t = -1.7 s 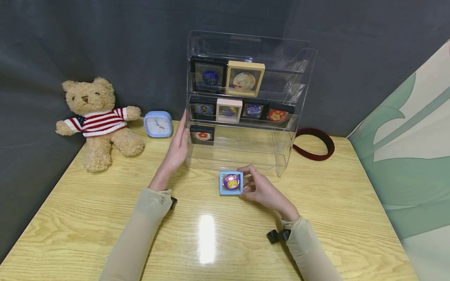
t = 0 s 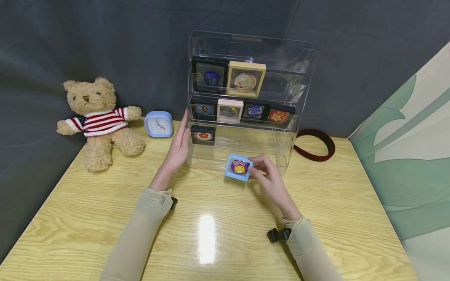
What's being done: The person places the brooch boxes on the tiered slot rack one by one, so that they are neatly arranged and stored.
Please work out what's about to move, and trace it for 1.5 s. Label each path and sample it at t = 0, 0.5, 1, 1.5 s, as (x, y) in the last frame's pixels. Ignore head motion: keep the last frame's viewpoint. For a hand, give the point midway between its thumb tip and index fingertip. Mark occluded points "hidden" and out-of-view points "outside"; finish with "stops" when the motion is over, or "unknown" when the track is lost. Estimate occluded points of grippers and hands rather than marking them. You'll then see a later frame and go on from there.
light blue brooch box: (238, 168) (245, 154) (243, 134) (236, 130)
right hand: (254, 165) (262, 151) (261, 133) (251, 128)

